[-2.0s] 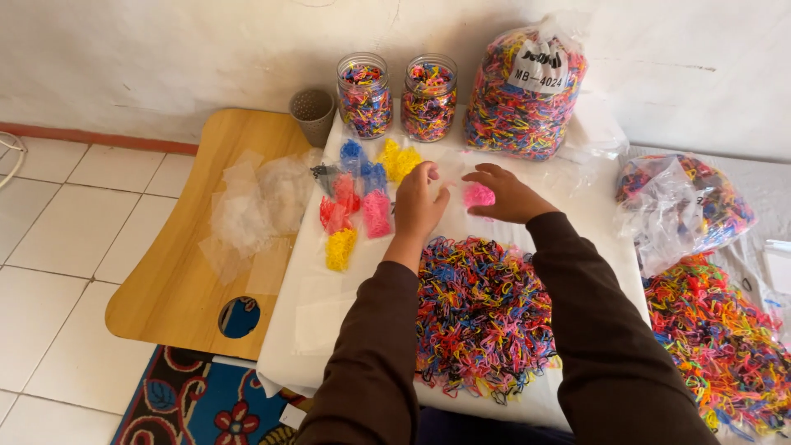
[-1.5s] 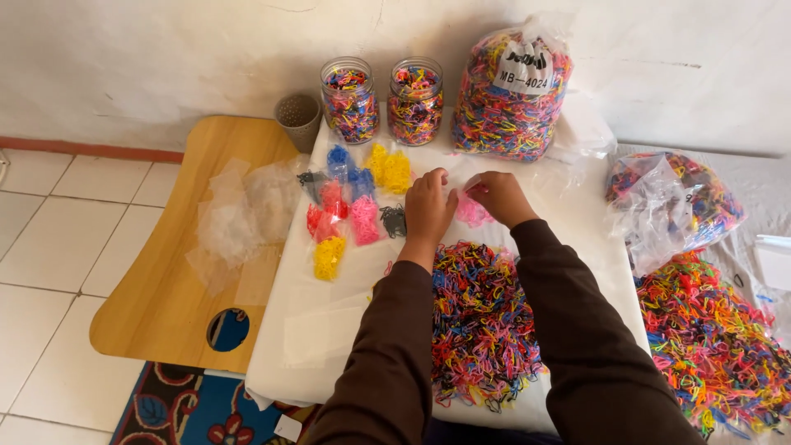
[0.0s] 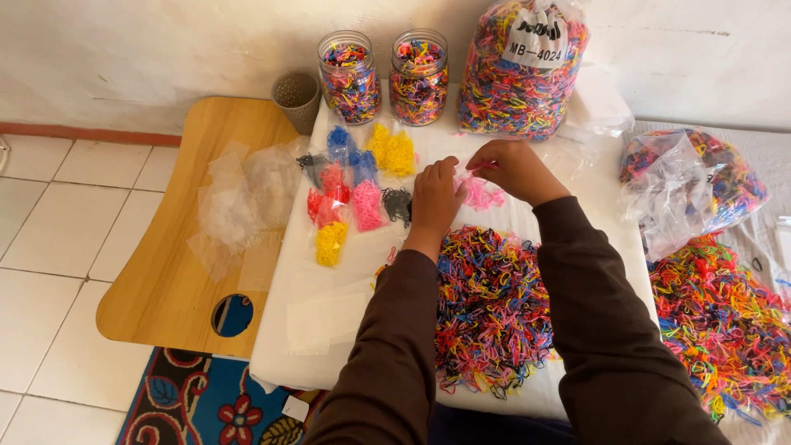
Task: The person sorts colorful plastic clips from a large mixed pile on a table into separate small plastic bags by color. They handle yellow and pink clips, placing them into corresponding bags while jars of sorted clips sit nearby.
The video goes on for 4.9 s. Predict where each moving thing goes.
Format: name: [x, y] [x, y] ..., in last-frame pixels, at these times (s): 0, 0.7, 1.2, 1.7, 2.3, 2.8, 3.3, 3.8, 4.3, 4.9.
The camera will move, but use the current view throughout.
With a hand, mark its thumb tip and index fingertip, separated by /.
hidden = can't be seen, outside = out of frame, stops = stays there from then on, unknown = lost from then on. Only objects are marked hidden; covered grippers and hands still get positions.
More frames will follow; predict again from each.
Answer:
small clear plastic bag: [460, 177] [463, 174] [466, 165] [474, 166] [470, 164] [466, 169] [455, 176] [452, 178] [454, 182] [452, 172]
left hand: [462, 183]/[455, 164] [473, 182]/[455, 163] [484, 181]/[456, 154] [472, 170]/[477, 158] [468, 168]/[468, 162] [487, 198]/[473, 150] [466, 181]/[458, 150] [462, 182]/[453, 162] [469, 187]/[458, 163] [460, 182]/[449, 162]
right hand: [472, 175]/[470, 168] [493, 173]/[489, 166] [485, 163]/[487, 158] [481, 169]/[488, 162] [487, 165]/[473, 164] [462, 177]/[467, 171] [460, 177]/[450, 168] [460, 185]/[453, 171] [460, 190]/[455, 178] [482, 173]/[486, 147]

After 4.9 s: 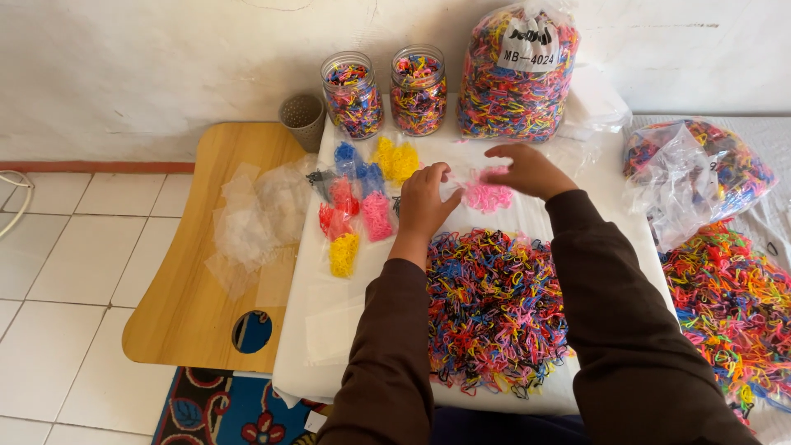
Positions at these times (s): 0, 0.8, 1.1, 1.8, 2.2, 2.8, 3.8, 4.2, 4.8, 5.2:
bunch of pink bands: [487, 195] [487, 190] [488, 194] [485, 191] [480, 187] [492, 193] [492, 179] [477, 176] [466, 181] [461, 178]
left hand: [461, 190]/[448, 171] [462, 188]/[447, 170] [470, 189]/[456, 172] [469, 188]/[455, 168] [463, 167]/[436, 158] [465, 174]/[439, 161] [473, 187]/[459, 168] [474, 188]/[461, 168] [477, 187]/[459, 165] [477, 183]/[456, 162]
right hand: [481, 180]/[484, 154] [486, 166]/[484, 158] [473, 179]/[468, 167] [480, 165]/[472, 154] [469, 191]/[482, 162] [498, 220]/[483, 174] [482, 170]/[482, 160] [476, 179]/[473, 164] [478, 171]/[466, 156] [471, 174]/[469, 159]

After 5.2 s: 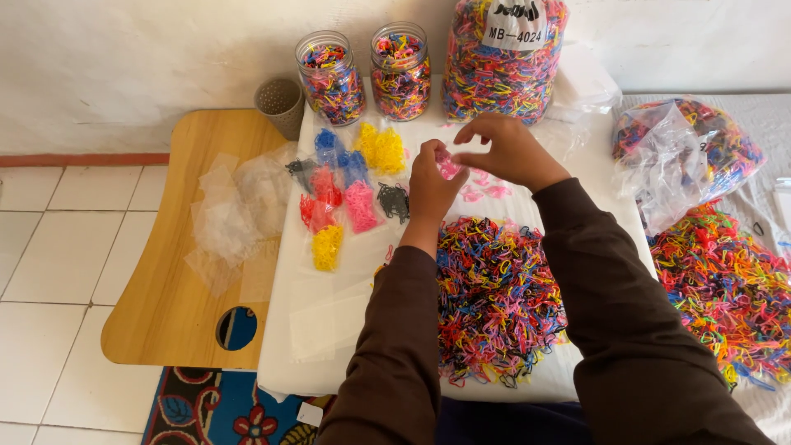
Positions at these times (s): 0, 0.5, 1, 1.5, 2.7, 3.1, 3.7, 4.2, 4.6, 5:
small clear plastic bag: [449, 161] [444, 155] [418, 152] [380, 154] stops
bunch of pink bands: [447, 164] [440, 161] [417, 155] [380, 158] stops
left hand: [466, 168]/[444, 147] [462, 164]/[436, 145] [441, 150]/[410, 140] [403, 148]/[373, 144] [397, 148]/[369, 145] [398, 148]/[369, 144] [395, 147]/[367, 144] [394, 147]/[366, 144] [399, 154]/[373, 147] [393, 149]/[368, 145]
right hand: [459, 159]/[457, 144] [456, 142]/[454, 133] [483, 176]/[477, 156] [430, 177]/[430, 170] [427, 175]/[424, 167] [402, 184]/[400, 165] [413, 194]/[406, 183] [454, 165]/[449, 152] [440, 141]/[442, 132] [419, 196]/[412, 182]

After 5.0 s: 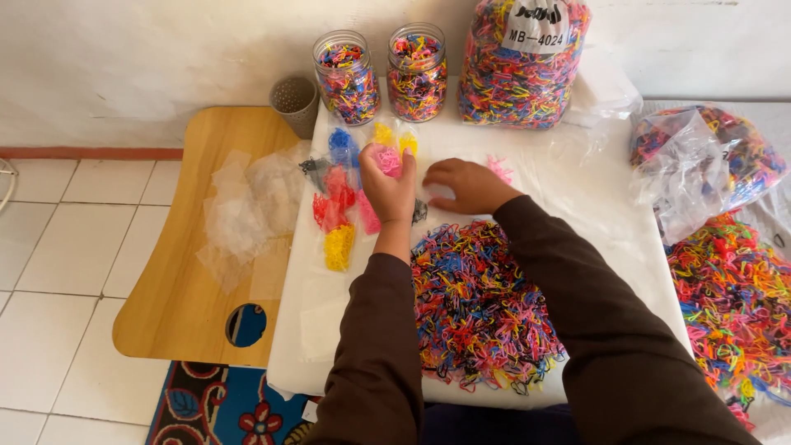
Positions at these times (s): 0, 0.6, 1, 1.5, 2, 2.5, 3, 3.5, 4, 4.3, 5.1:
small clear plastic bag: [388, 157] [418, 158] [440, 161] [457, 165] [467, 168] [465, 171] [457, 168] [446, 160] [433, 159] stops
bunch of pink bands: [388, 159] [417, 160] [438, 164] [453, 167] [461, 174] [462, 177] [456, 170] [446, 162] [433, 161] stops
left hand: [406, 151]/[381, 147] [433, 158]/[409, 145] [453, 165]/[432, 147] [465, 174]/[449, 155] [469, 182]/[457, 161] [469, 183]/[453, 161] [471, 171]/[449, 154] [464, 157]/[438, 146] [451, 154]/[426, 144] stops
right hand: [430, 200]/[424, 185] [463, 181]/[461, 162] [474, 184]/[477, 157] [486, 194]/[483, 193] [503, 138]/[502, 128] [484, 161]/[480, 149] [501, 134]/[492, 125] [460, 200]/[456, 177] [513, 213]/[508, 198] [519, 207]/[517, 204] [473, 192]/[473, 192]

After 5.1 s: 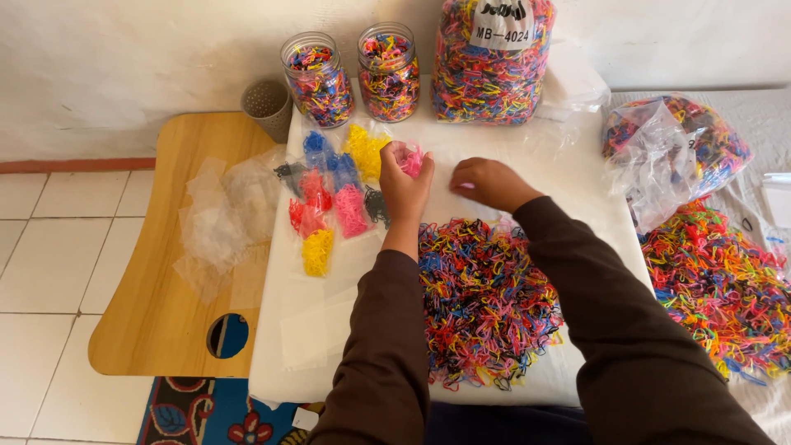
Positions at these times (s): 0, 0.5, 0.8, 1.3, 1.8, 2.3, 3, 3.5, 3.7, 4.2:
small clear plastic bag: [412, 161] [411, 162] [428, 166] [446, 171] stops
bunch of pink bands: [412, 163] [411, 164] [427, 169] [442, 177] [444, 178] stops
left hand: [428, 154]/[403, 145] [426, 157]/[402, 145] [440, 168]/[418, 150] [450, 179]/[436, 156] [453, 181]/[438, 157] [454, 178]/[437, 156] stops
right hand: [451, 191]/[451, 191] [482, 195]/[470, 183] [486, 193]/[485, 191] [477, 146]/[474, 135] [474, 156]/[458, 148] [484, 163]/[486, 152] [486, 135]/[489, 132] [475, 147]/[475, 137] [491, 189]/[493, 182] [498, 201]/[499, 200]

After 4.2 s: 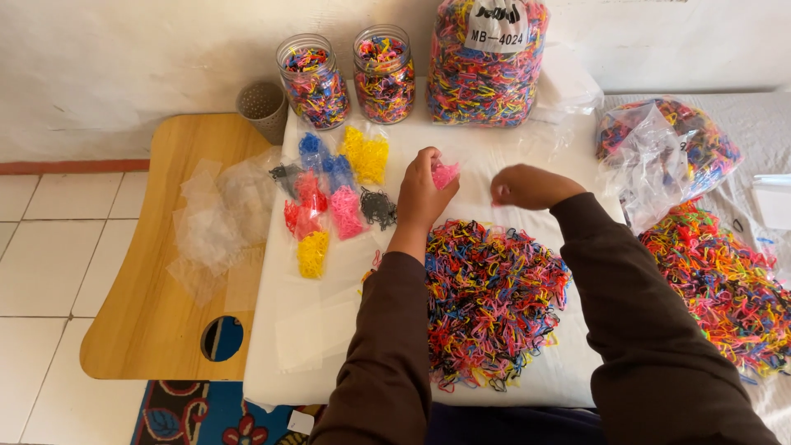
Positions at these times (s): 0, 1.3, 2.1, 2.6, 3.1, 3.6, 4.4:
small clear plastic bag: [445, 173] [444, 168] [426, 207] [390, 244] [400, 235] [421, 256] [292, 220]
bunch of pink bands: [445, 176] [443, 172] [425, 217] [391, 251] [401, 243] [419, 263] [293, 227]
left hand: [455, 176]/[437, 156] [459, 176]/[439, 144] [465, 237]/[429, 195] [433, 260]/[390, 222] [436, 248]/[411, 230] [452, 262]/[426, 245] [310, 216]/[280, 225]
right hand: [494, 202]/[495, 201] [455, 167]/[455, 161] [537, 314]/[537, 273] [514, 290]/[513, 256] [533, 246]/[522, 235] [491, 272]/[494, 245] [492, 273]/[491, 263]

